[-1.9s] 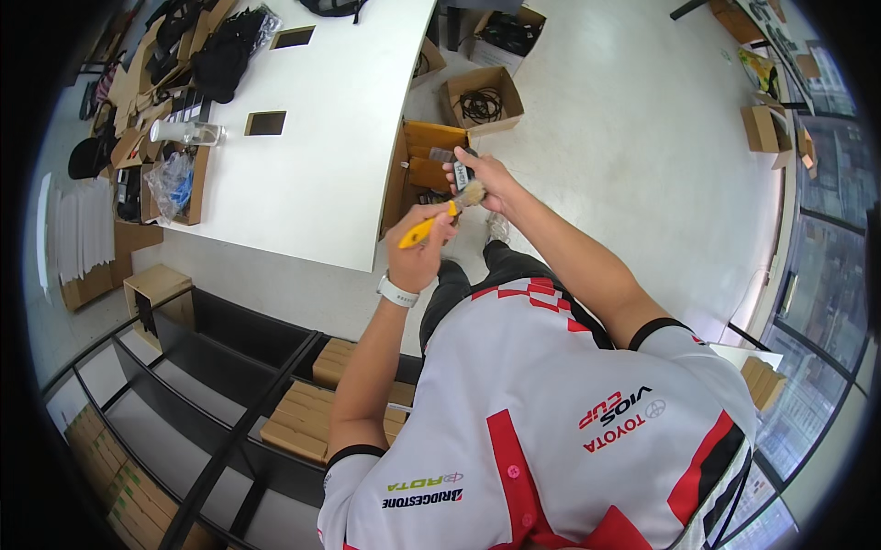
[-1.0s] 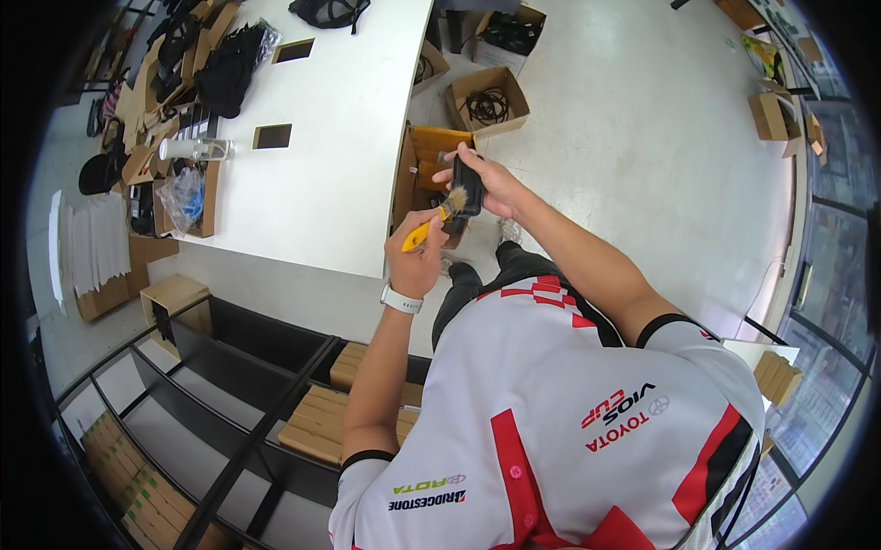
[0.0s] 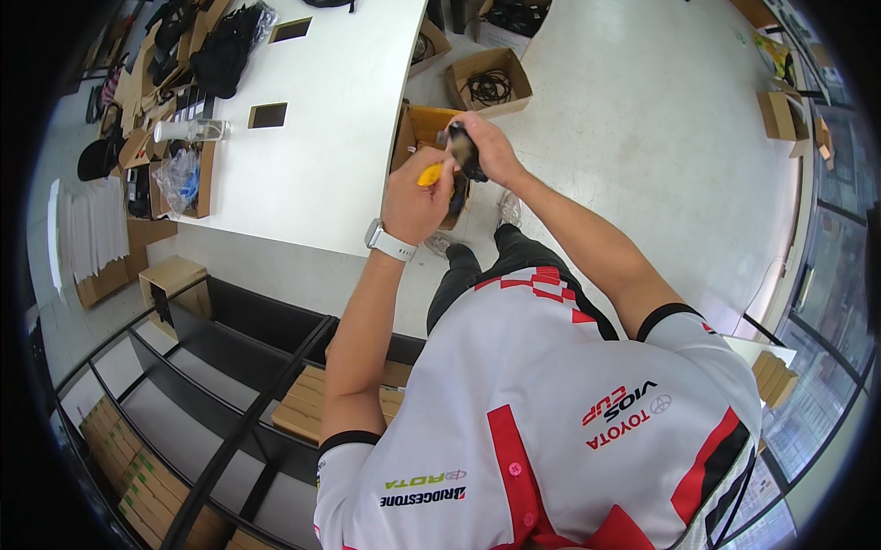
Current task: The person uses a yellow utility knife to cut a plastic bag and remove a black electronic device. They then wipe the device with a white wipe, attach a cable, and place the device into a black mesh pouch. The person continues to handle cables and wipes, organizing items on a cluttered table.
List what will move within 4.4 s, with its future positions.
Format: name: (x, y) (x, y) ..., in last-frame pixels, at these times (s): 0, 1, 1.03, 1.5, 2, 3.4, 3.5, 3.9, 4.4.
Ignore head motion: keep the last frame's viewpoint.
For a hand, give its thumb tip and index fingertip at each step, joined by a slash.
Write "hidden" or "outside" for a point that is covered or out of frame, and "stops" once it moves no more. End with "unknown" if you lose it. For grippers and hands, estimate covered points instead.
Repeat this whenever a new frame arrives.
yellow-handled paintbrush: (442, 164) (405, 192) (405, 192) (415, 180) (423, 186) (424, 245) (419, 247) (407, 249) (405, 242)
black electronic device: (468, 154) (464, 153) (463, 156) (465, 169) (472, 173) (457, 203) (453, 201) (434, 204) (428, 197)
white label sticker: hidden hidden hidden hidden hidden (468, 196) (462, 198) (444, 199) (441, 186)
left hand: (453, 165)/(450, 166) (423, 168)/(435, 170) (426, 169)/(438, 171) (444, 160)/(449, 168) (449, 166)/(454, 173) (432, 213)/(439, 215) (419, 217)/(430, 212) (405, 210)/(417, 219) (427, 207)/(428, 224)
right hand: (471, 118)/(449, 132) (445, 176)/(448, 133) (444, 183)/(447, 136) (449, 204)/(452, 149) (456, 208)/(457, 158) (460, 228)/(456, 177) (468, 225)/(462, 177) (463, 216)/(458, 197) (453, 214)/(450, 198)

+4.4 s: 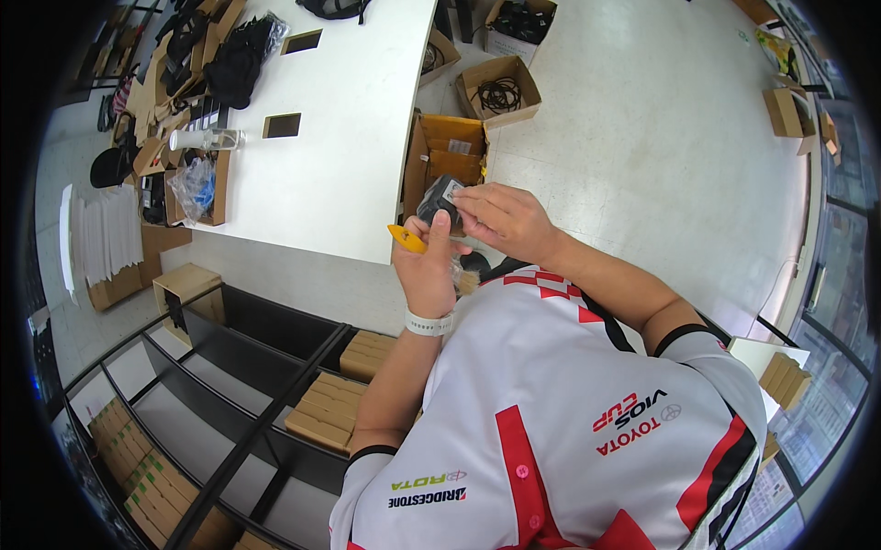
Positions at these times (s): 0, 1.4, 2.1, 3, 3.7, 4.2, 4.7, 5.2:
yellow-handled paintbrush: (418, 246) (403, 248) (392, 265) (326, 269) (313, 225) (335, 189) (332, 164) (422, 151)
black electronic device: (440, 202) (435, 193) (405, 211) (347, 229) (343, 200) (385, 198) (344, 190) (424, 178)
white label sticker: (453, 191) (502, 125) (482, 153) (455, 181) hidden hidden hidden hidden
left hand: (440, 211)/(441, 228) (425, 217)/(419, 237) (377, 232)/(386, 245) (334, 244)/(335, 256) (324, 203)/(326, 210) (337, 182)/(333, 183) (333, 159)/(350, 155) (208, 125)/(197, 129)
right hand: (464, 219)/(462, 203) (510, 120)/(511, 121) (484, 156)/(477, 152) (463, 178)/(461, 175) (456, 188)/(460, 188) (384, 219)/(382, 184) (337, 213)/(338, 182) (398, 191)/(426, 176)

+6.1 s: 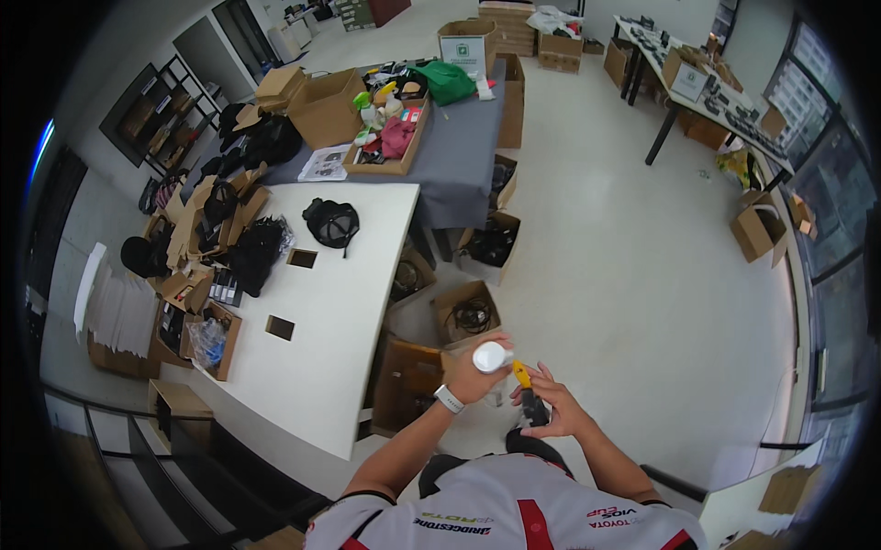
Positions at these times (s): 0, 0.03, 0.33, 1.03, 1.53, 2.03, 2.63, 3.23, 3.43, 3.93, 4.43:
yellow-handled paintbrush: (523, 378) (543, 371) (635, 315) (578, 94) (545, 35) (496, 44) (457, 82) stops
black electronic device: (535, 408) (554, 402) (631, 351) (587, 129) (557, 45) (505, 59) (468, 96) stops
clear bottle with white cap: (491, 366) (514, 362) (606, 312) (573, 132) (536, 77) (460, 74) (431, 116) stops
red and teal wipes pack: (410, 115) (410, 115) (410, 115) (410, 115) (410, 115) (410, 115) (410, 115) (406, 130) (409, 124) (415, 92) (433, 88)
left hand: (503, 362)/(501, 334) (524, 361)/(522, 329) (621, 318)/(621, 297) (590, 142)/(583, 134) (542, 91)/(532, 76) (458, 85)/(444, 81) (437, 130)/(430, 145) (420, 129)/(411, 139) (418, 128)/(414, 136) (417, 106)/(419, 108) (435, 108)/(438, 109)
right hand: (520, 429)/(515, 396) (534, 427)/(528, 391) (606, 387)/(597, 353) (585, 181)/(584, 162) (571, 71)/(549, 78) (508, 85)/(500, 84) (482, 119)/(470, 112) (496, 114)/(476, 112) (498, 110)/(476, 110) (446, 91)/(433, 85) (418, 98)/(415, 101)

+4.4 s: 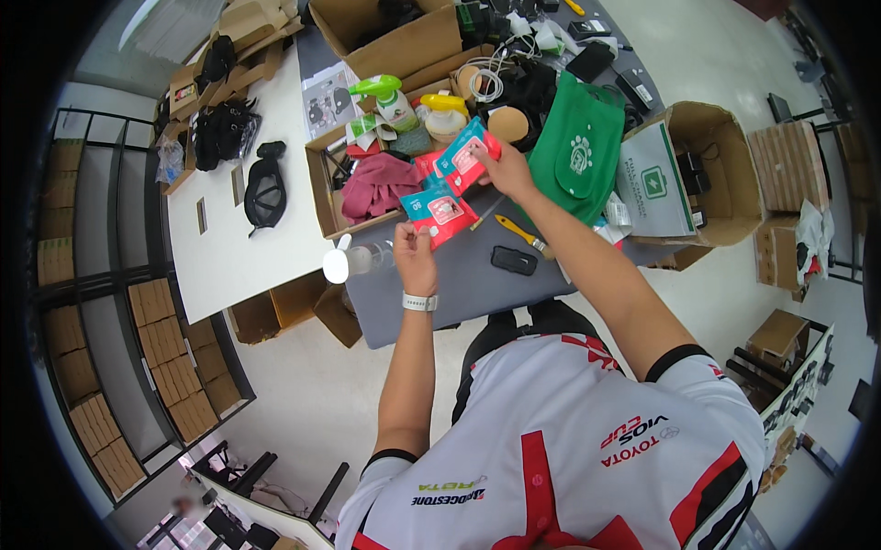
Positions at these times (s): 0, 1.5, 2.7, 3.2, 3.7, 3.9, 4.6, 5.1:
black electronic device: (513, 260) (513, 260) (534, 284) (541, 266) (534, 251) (536, 250) (549, 263) (550, 264)
red and teal wipes pack: (439, 213) (444, 264) stops
white wet wipe: hidden (530, 233) (550, 258) (563, 236) (556, 235) (560, 241) (571, 225) (582, 256)
left hand: (421, 227)/(418, 236) (429, 268)/(426, 268) (538, 297)/(539, 273) (544, 288)/(540, 266) (539, 269)/(538, 246) (536, 278)/(542, 250) (538, 296)/(555, 262) (561, 285)/(561, 261)
right hand: (477, 152)/(479, 144) (543, 205)/(543, 203) (538, 290)/(537, 256) (551, 264)/(548, 251) (553, 261)/(555, 250) (555, 253)/(554, 246) (582, 221)/(563, 229) (577, 236)/(572, 233)

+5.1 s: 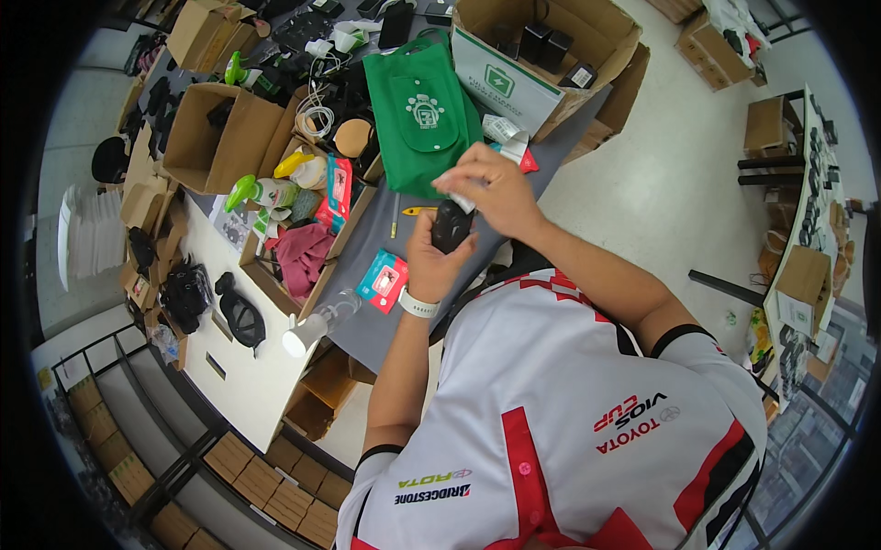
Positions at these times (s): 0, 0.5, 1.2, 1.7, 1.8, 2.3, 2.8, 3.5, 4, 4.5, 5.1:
black electronic device: (452, 225) (457, 219) (416, 215) (416, 208) (425, 205) (434, 198) (447, 203) (459, 205) (424, 212) (430, 217) (437, 242)
white wet wipe: (463, 201) (465, 188) (429, 213) (454, 190) (452, 198) (468, 223) (435, 175) (450, 193) (461, 221) (487, 231) (471, 229)
left hand: (475, 236)/(460, 216) (470, 221)/(457, 217) (392, 212)/(420, 191) (371, 197)/(411, 184) (377, 195)/(415, 182) (402, 191)/(428, 167) (396, 180)/(442, 166) (444, 202)/(463, 195) (424, 199)/(452, 193) (435, 199)/(454, 198) (431, 206)/(457, 202)
right hand: (442, 189)/(441, 188) (463, 200)/(452, 190) (441, 245)/(428, 200) (459, 204)/(459, 194) (454, 206)/(451, 199) (454, 238)/(453, 223) (461, 196)/(448, 183) (471, 255)/(456, 205) (470, 284)/(453, 217) (484, 251)/(469, 238) (480, 248)/(457, 220)

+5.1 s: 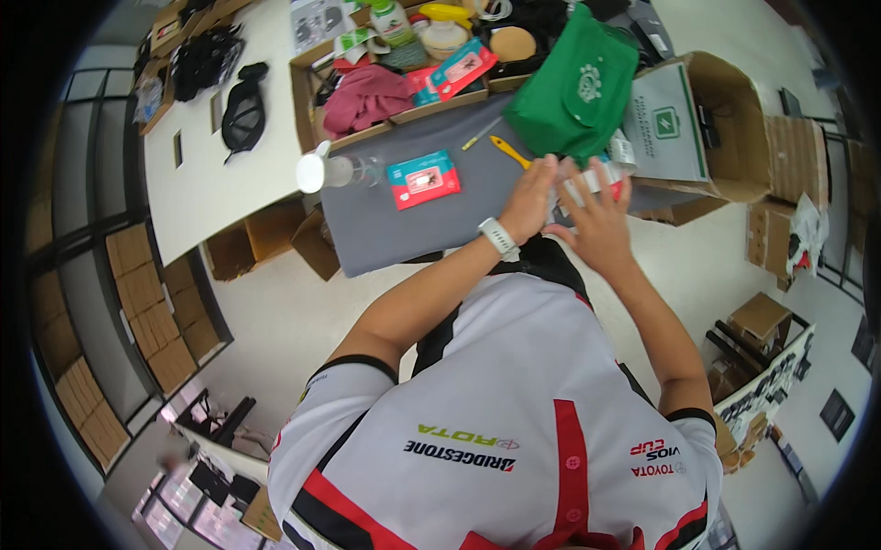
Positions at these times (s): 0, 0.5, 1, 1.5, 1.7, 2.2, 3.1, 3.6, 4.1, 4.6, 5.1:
black electronic device: (553, 192) (530, 238) (516, 323) (419, 323) (336, 325) (261, 294) (272, 265) (494, 302) (634, 310) (677, 271) (745, 260)
clear bottle with white cap: (339, 172) (339, 172) (339, 172) (339, 172) (339, 172) (339, 172) (339, 172) (339, 172) (338, 156) (476, 161) (436, 177)
white wet wipe: (560, 202) (540, 217) (517, 309) (422, 358) (358, 328) (262, 284) hidden hidden hidden hidden hidden
left hand: (547, 157)/(561, 171) (514, 194)/(548, 206) (502, 285)/(530, 288) (390, 314)/(416, 307) (332, 325)/(342, 309) (265, 297)/(263, 287) (270, 251)/(278, 259) (494, 332)/(497, 290) (336, 126)/(301, 131) (461, 144)/(434, 137) (453, 170)/(432, 191)
right hand: (552, 223)/(558, 187) (547, 244)/(546, 228) (499, 356)/(520, 307) (429, 368)/(430, 361) (363, 332)/(365, 323) (279, 290)/(277, 275) (405, 304)/(417, 293) (488, 309)/(492, 289) (634, 308)/(632, 301) (676, 272)/(675, 267) (744, 261)/(742, 254)

